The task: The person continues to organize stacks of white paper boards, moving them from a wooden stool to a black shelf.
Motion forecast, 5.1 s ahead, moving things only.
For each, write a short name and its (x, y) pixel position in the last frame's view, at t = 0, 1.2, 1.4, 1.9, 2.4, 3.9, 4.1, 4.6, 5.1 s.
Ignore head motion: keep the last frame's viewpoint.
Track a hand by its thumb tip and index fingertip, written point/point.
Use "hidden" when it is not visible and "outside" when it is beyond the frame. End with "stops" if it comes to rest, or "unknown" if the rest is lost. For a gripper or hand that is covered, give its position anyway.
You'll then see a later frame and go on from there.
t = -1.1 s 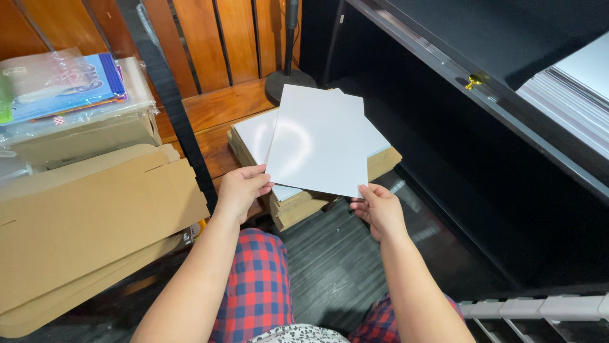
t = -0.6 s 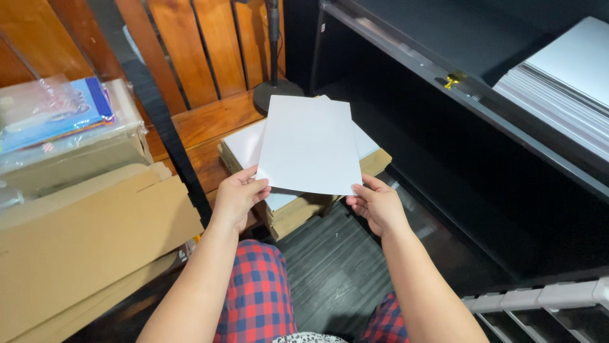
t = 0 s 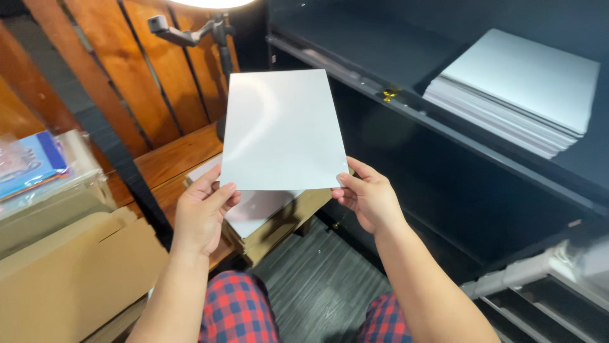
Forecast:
thin bunch of white paper boards: (283, 129) (524, 57) (535, 56) (532, 65) (527, 70) (522, 76) stops
left hand: (234, 191)/(224, 171) (449, 66)/(440, 58) (464, 63)/(456, 55) (463, 68)/(455, 63) (461, 76)/(453, 69) (446, 125)/(450, 85) (436, 125)/(432, 95) (253, 182)/(249, 168) (229, 227)/(217, 214)
right hand: (339, 180)/(345, 165) (570, 123)/(584, 116) (580, 118)/(594, 110) (582, 113)/(592, 108) (576, 116)/(580, 116) (570, 159)/(576, 135) (556, 158)/(575, 135) (431, 171)/(426, 167) (304, 210)/(304, 200)

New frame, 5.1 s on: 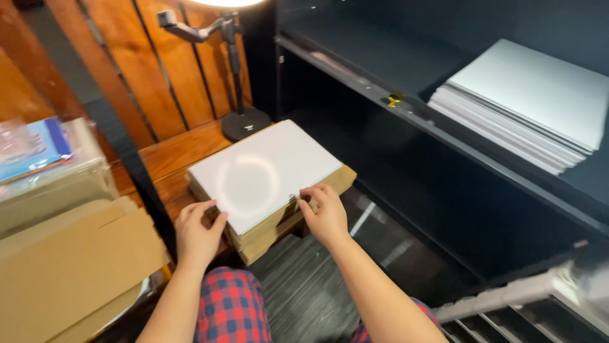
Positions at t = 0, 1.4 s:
right hand: (304, 207)/(305, 197) (288, 211)/(284, 198)

